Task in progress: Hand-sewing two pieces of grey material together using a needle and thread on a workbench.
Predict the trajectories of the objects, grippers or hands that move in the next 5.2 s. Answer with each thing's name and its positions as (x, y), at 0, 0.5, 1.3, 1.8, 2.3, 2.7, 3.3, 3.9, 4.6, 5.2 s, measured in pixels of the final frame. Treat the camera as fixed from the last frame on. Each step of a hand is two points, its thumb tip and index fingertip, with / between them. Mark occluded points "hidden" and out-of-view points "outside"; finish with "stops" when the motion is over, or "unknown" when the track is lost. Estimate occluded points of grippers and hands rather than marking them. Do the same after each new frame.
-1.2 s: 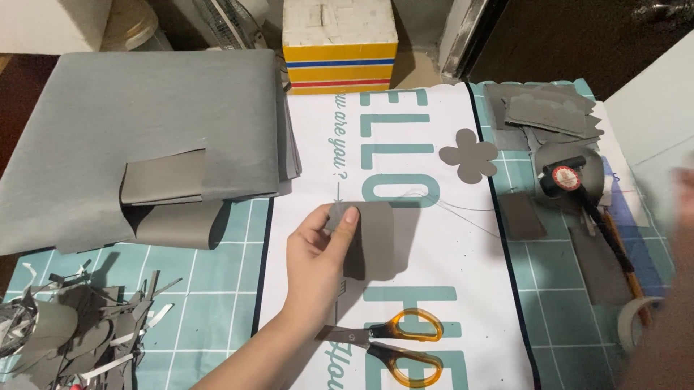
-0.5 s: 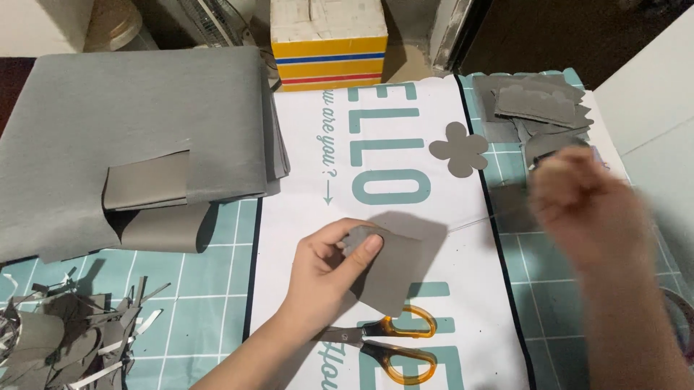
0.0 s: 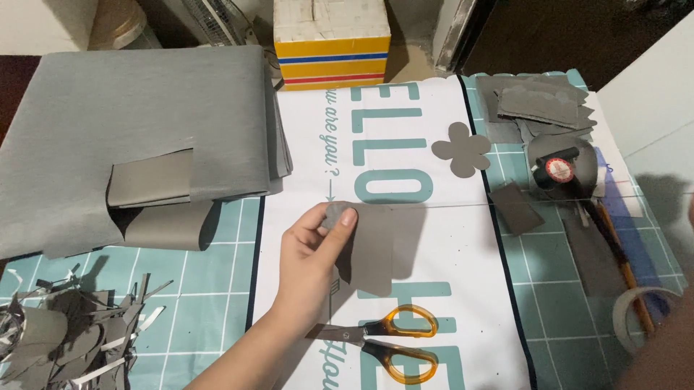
layered grey material pieces: (367, 249) (360, 234) (394, 270) (390, 278) (392, 272) (390, 270) (390, 273) (394, 274) (389, 268) (386, 267)
sewing needle with thread: (474, 207) (461, 197) (432, 212) (427, 221) (425, 218) (422, 217) (409, 228) (407, 235) stops
left hand: (350, 214)/(359, 222) (345, 215)/(349, 211) (388, 244)/(388, 234) (385, 240)/(389, 238) (383, 238)/(377, 243) (382, 237)/(384, 235) (384, 239)/(385, 236) (387, 243)/(385, 240) (387, 244)/(391, 236) (384, 244)/(396, 237)

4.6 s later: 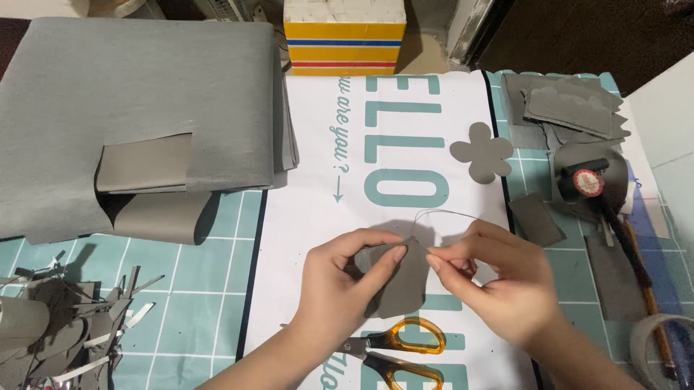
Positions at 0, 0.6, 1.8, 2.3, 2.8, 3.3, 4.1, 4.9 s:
layered grey material pieces: (400, 280) (398, 279) (401, 276) (397, 275) (392, 292) (377, 255) (391, 309) (380, 315)
sewing needle with thread: (423, 244) (420, 244) (423, 245) (422, 247) (424, 251) (422, 252) (420, 276) (416, 265)
left hand: (400, 253)/(404, 244) (396, 254)/(410, 247) (398, 263)/(411, 251) (392, 257)/(408, 247) (389, 265)/(414, 258) (370, 238)/(385, 227) (399, 259)/(410, 263) (398, 262)/(409, 270)
right hand: (436, 257)/(435, 265) (433, 260)/(434, 267) (423, 278)/(431, 261) (435, 270)/(424, 268) (436, 277)/(423, 275) (439, 276)/(424, 273) (432, 283)/(428, 278) (433, 280)/(428, 274)

